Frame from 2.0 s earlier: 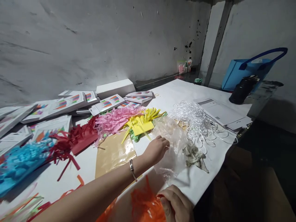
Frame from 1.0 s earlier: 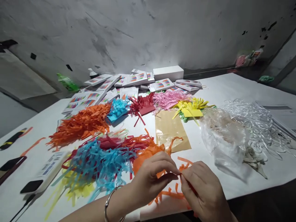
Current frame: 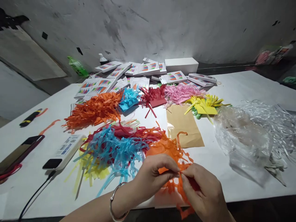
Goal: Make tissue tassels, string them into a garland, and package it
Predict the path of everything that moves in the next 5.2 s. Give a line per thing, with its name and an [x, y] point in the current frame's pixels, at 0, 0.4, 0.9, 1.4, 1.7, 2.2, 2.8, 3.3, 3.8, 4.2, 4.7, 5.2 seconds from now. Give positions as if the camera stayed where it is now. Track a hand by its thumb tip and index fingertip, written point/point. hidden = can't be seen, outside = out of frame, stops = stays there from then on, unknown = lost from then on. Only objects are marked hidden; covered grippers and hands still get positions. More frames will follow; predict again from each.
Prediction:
orange tissue tassel: [178, 186] [177, 188] [179, 192] [180, 194] [177, 195] [178, 197] [176, 195] [167, 194] [110, 122] [117, 122] stops
orange tissue tassel: [164, 148] [164, 148] [164, 148] [164, 148] [164, 148] [164, 148] [164, 148] [164, 148] [165, 161] [172, 165] [163, 148] [175, 152]
left hand: [180, 174]/[179, 177] [177, 171]/[176, 175] [178, 172]/[178, 174] [178, 173]/[178, 176] [176, 171]/[177, 175] [177, 174]/[179, 176] [175, 172]/[175, 176] [161, 171]/[162, 176] [97, 128]/[98, 119] [160, 163]/[165, 151] [170, 166]/[173, 158] [172, 152]/[174, 154]
right hand: [187, 176]/[184, 182] [184, 174]/[179, 178] [185, 175]/[180, 177] [184, 173]/[179, 176] [183, 174]/[178, 164] [182, 174]/[177, 170] [182, 173]/[177, 177] [173, 176]/[169, 179] [167, 170]/[160, 167] [178, 177]/[170, 171] [177, 164]/[172, 163] [183, 162]/[183, 148]

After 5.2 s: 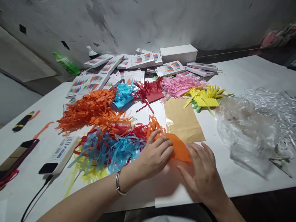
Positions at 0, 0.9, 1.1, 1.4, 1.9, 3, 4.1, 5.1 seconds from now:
orange tissue tassel: [175, 148] [176, 159] [177, 159] [177, 158] [176, 157] [173, 162] [175, 165] [175, 169]
left hand: [170, 150]/[173, 152] [172, 176]/[177, 175] [167, 173]/[175, 174] [168, 155]/[167, 160] [167, 152]/[166, 158] [164, 160]/[162, 164] [163, 162]/[164, 165] [167, 167]/[169, 168]
right hand: [183, 160]/[183, 146] [192, 184]/[181, 170] [193, 174]/[184, 169] [188, 154]/[186, 155] [186, 168]/[179, 164] [182, 159]/[180, 160] [188, 160]/[185, 163] [187, 171]/[182, 173]

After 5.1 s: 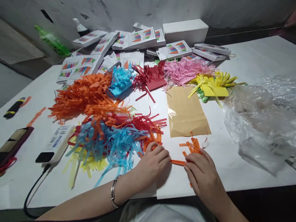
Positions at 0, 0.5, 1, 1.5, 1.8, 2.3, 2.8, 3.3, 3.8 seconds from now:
orange tissue tassel: [178, 162] [180, 162] [186, 177] [225, 188] [249, 177] [234, 159] [247, 175] [205, 186] [168, 196]
left hand: [168, 160]/[171, 161] [174, 162]/[171, 166] [193, 180]/[185, 182] [232, 173]/[230, 170] [271, 159]/[260, 165] [244, 127]/[246, 131] [257, 152]/[240, 149] [199, 172]/[193, 169] [171, 180]/[169, 176]
right hand: [191, 166]/[184, 167] [190, 163]/[183, 164] [201, 176]/[191, 170] [237, 175]/[242, 169] [265, 171]/[249, 175] [249, 154]/[235, 158] [253, 161]/[245, 155] [202, 174]/[195, 180] [175, 180]/[168, 187]

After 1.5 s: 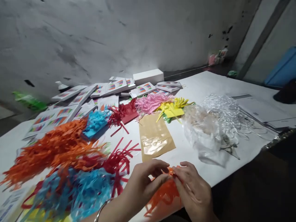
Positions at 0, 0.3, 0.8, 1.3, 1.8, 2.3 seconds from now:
orange tissue tassel: [166, 191] [184, 175] [188, 166] [187, 175] [152, 196] [123, 220]
left hand: [171, 176]/[173, 174] [193, 156]/[191, 163] [199, 136]/[201, 139] [185, 153]/[181, 155] [145, 184]/[146, 185] [125, 201]/[128, 201]
right hand: [178, 177]/[171, 169] [196, 167]/[191, 174] [196, 157]/[192, 165] [192, 162]/[186, 158] [150, 186]/[146, 194] [129, 201]/[124, 211]

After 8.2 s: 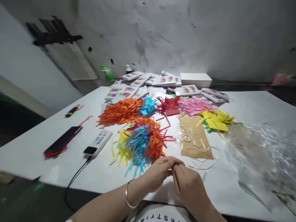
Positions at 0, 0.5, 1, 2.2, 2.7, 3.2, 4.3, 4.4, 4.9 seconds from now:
white ribbon string: [192, 151] [166, 142] [161, 137] [169, 140] [185, 140] [184, 136] [184, 137] [185, 137] [189, 138]
left hand: [174, 154]/[178, 165] [122, 148]/[126, 146] [144, 151]/[150, 144] [135, 148]/[139, 140] [158, 149]/[159, 153] [161, 155]/[164, 150] [167, 159]/[169, 152] [170, 160]/[173, 147] [176, 157]/[181, 151]
right hand: [178, 170]/[176, 176] [138, 160]/[141, 168] [131, 142]/[132, 145] [142, 149]/[140, 155] [168, 155]/[164, 158] [174, 153]/[171, 153] [179, 149]/[179, 153] [177, 150]/[176, 155] [180, 150]/[178, 154]

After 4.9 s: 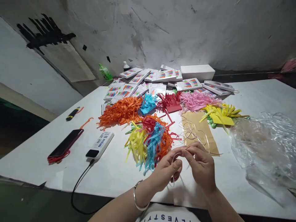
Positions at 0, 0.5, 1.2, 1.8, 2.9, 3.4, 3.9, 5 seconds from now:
white ribbon string: [193, 137] [192, 138] [185, 136] [172, 134] [180, 131] [172, 129] [183, 136] [185, 135]
yellow tissue tassel: [137, 142] [137, 142] [135, 144] [137, 156] [128, 145] [132, 157] [139, 182] [149, 185]
light green tissue tassel: [133, 128] [133, 128] hidden hidden [140, 137] [143, 139] [148, 160] [153, 162]
left hand: [181, 159]/[185, 150] [187, 166]/[189, 176] [136, 122]/[138, 125] [131, 138]/[134, 139] [141, 121]/[141, 122] [134, 156]/[142, 157] [149, 151]/[154, 149] [156, 153]/[155, 151]

